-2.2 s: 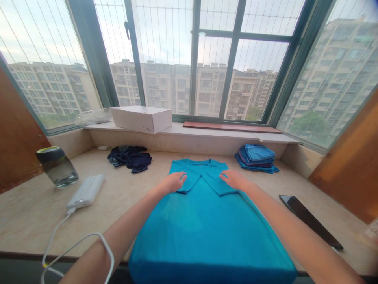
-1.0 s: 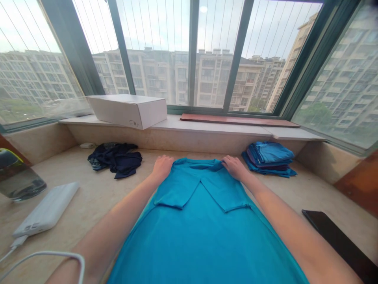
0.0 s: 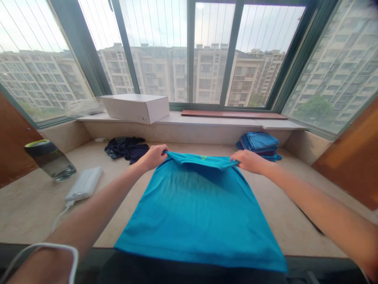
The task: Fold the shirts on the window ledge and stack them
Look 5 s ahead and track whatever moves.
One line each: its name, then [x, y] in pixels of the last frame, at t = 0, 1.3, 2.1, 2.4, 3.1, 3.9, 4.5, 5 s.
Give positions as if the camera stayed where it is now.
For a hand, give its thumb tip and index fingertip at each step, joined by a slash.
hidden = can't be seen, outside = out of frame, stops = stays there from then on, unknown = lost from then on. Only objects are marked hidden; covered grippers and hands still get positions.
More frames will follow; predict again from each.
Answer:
turquoise T-shirt with white print: [201, 205] [201, 199] [201, 197] [201, 199] [197, 194] [196, 195] [201, 206] [204, 209]
right hand: [236, 163]/[231, 162] [229, 155]/[228, 155] [252, 212]/[246, 212] [255, 227]/[247, 227] [255, 211]/[245, 210] [250, 201]/[233, 199] outside/[193, 254] [212, 264]/[198, 256]

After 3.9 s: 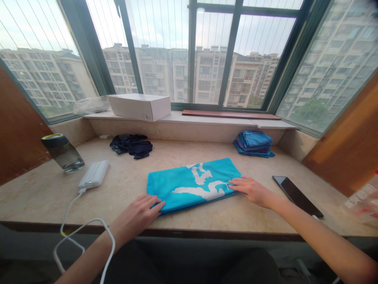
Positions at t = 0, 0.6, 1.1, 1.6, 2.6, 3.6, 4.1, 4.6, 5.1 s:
turquoise T-shirt with white print: [195, 185] [200, 194] [203, 197] [197, 188] [196, 194] [197, 179] [193, 178] stops
left hand: [161, 211]/[167, 208] [180, 238]/[192, 229] [172, 239]/[189, 226] [167, 232]/[181, 219] [188, 232]/[194, 227] [181, 163]/[179, 152] [182, 164]/[186, 161] [176, 157]/[178, 158] [186, 166]/[189, 163]
right hand: [243, 190]/[229, 188] [204, 258]/[193, 229] [209, 237]/[197, 231] [201, 208]/[193, 209] [225, 242]/[208, 227] [207, 161]/[208, 156] [198, 191]/[193, 180] [199, 191]/[193, 179] [206, 197]/[199, 188]

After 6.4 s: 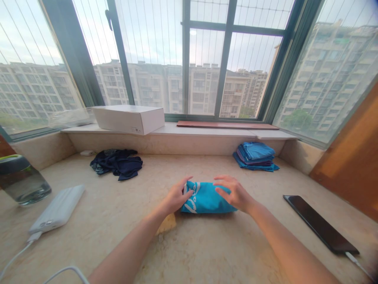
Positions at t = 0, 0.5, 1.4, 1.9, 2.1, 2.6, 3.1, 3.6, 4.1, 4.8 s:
turquoise T-shirt with white print: [207, 198] [204, 195] [205, 184] [224, 162] [223, 160] stops
navy shirt with patterned shoulders: [117, 163] [117, 163] [117, 163] [117, 163] [117, 163] [117, 163] [114, 163] [132, 165] [203, 184] [193, 212]
left hand: [194, 191]/[194, 178] [199, 197]/[201, 186] [197, 194]/[196, 184] [190, 187]/[190, 186] [186, 186]/[186, 185] [177, 180]/[177, 181] [138, 172]/[133, 166] [162, 177]/[160, 179] [202, 213]/[210, 202] [190, 190]/[194, 181]
right hand: [217, 189]/[212, 186] [210, 206]/[202, 192] [203, 202]/[198, 189] [215, 166]/[216, 161] [215, 165]/[216, 160] [207, 170]/[203, 168] [209, 184]/[206, 191] [208, 188]/[202, 188] [212, 187]/[212, 179] [215, 192]/[209, 179]

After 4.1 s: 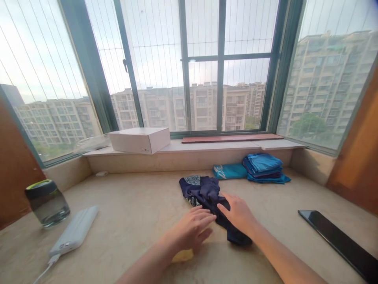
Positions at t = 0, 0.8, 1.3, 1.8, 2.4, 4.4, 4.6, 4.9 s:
navy shirt with patterned shoulders: [210, 201] [200, 231] [202, 233] [194, 231] [197, 246] hidden [196, 206] [203, 209]
left hand: [210, 232]/[218, 220] [197, 207]/[201, 198] [209, 215]/[206, 198] unknown
right hand: [220, 204]/[219, 195] [223, 209]/[216, 196] [214, 208]/[205, 193] [207, 233]/[203, 211] [214, 222]/[200, 210] unknown

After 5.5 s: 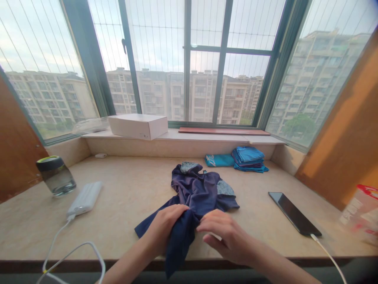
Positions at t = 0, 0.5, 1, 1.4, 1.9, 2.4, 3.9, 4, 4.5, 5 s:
navy shirt with patterned shoulders: [195, 201] [183, 205] [162, 206] [162, 194] [168, 195] [176, 198] [181, 198] [182, 199] [177, 211] [175, 212]
left hand: [187, 229]/[193, 214] [122, 201]/[134, 190] [182, 217]/[187, 196] [161, 176]/[160, 173] unknown
right hand: [206, 232]/[198, 227] [214, 214]/[212, 208] [195, 203]/[188, 206] [191, 215]/[187, 200] [205, 155]/[199, 163] [201, 171]/[201, 166] [221, 214]/[213, 211] [224, 220]/[217, 220] [220, 265]/[209, 254] [200, 278]/[201, 247]

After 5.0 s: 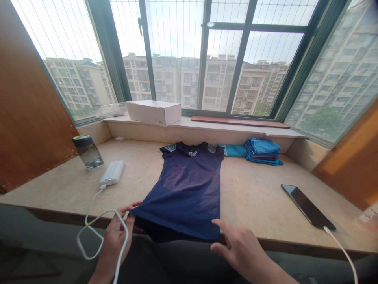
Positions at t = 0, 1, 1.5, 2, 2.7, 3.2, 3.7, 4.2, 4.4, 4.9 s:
navy shirt with patterned shoulders: [189, 191] [187, 194] [182, 195] [190, 197] [196, 199] [202, 199] stops
left hand: [138, 212]/[136, 208] [112, 213]/[110, 217] [107, 216]/[108, 215] [147, 206]/[151, 205] [189, 176]/[186, 177] [188, 161]/[191, 163] [189, 160]/[190, 164] [198, 167]/[202, 162] [197, 169]/[202, 165] [204, 159]/[206, 158]
right hand: [211, 244]/[212, 221] [230, 230]/[219, 221] [223, 231]/[208, 224] [235, 245]/[227, 244] [222, 192]/[217, 187] [239, 167]/[240, 168] [239, 165]/[239, 168] [235, 162]/[237, 156] [233, 166]/[234, 157] [232, 163]/[231, 156]

